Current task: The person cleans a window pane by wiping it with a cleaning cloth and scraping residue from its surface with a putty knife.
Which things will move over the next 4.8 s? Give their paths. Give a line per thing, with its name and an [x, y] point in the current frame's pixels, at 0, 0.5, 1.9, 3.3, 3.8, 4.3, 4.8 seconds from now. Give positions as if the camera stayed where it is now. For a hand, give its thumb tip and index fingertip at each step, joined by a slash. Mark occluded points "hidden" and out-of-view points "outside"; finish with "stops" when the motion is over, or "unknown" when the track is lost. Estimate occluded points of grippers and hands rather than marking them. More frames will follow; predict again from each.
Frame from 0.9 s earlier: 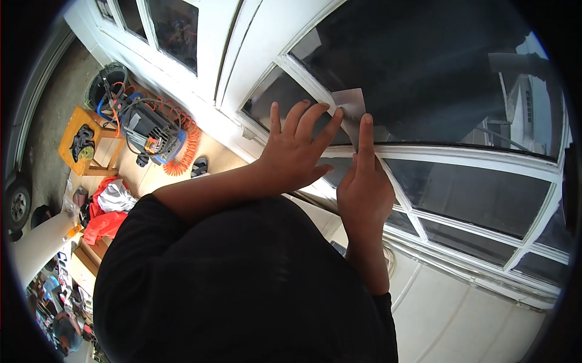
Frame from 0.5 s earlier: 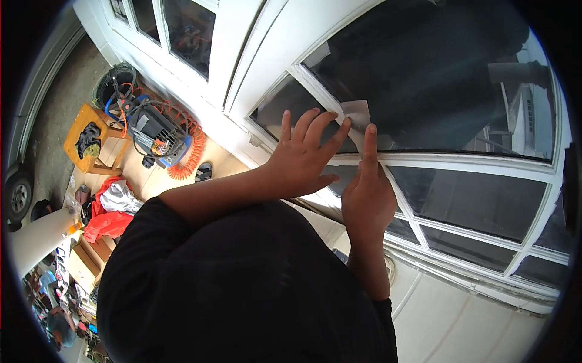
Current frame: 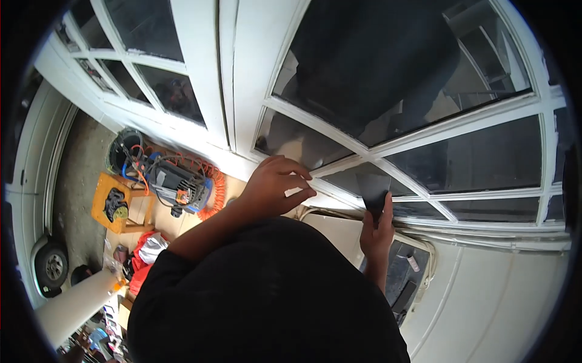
metal putty knife: [375, 196] [333, 256] [316, 259] [380, 167] [377, 156] stops
left hand: [313, 196]/[307, 183] [311, 177]/[325, 140] [211, 224]/[210, 215] [343, 191]/[348, 168] [354, 192]/[370, 159] [346, 191]/[366, 155] [344, 192]/[362, 152]
right hand: [368, 214]/[388, 192] [325, 274]/[343, 256] [314, 278]/[329, 257] [387, 191]/[389, 172] [385, 182]/[387, 160] stops

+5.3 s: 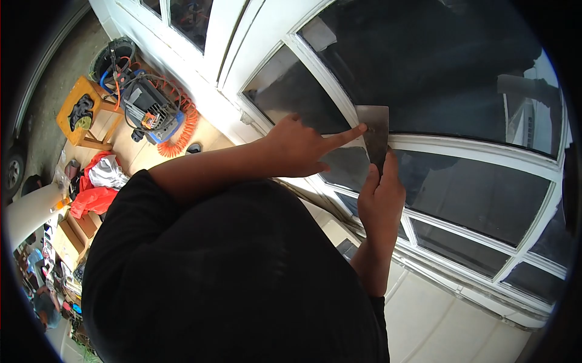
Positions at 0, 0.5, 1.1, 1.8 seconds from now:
metal putty knife: [376, 138] [371, 129] [358, 103] [358, 104]
left hand: [326, 164]/[362, 128] [321, 160]/[357, 120] [316, 147]/[343, 97] [311, 143]/[330, 88]
right hand: [375, 167]/[384, 148] [372, 159]/[380, 139] [364, 139]/[372, 115] [366, 140]/[371, 114]

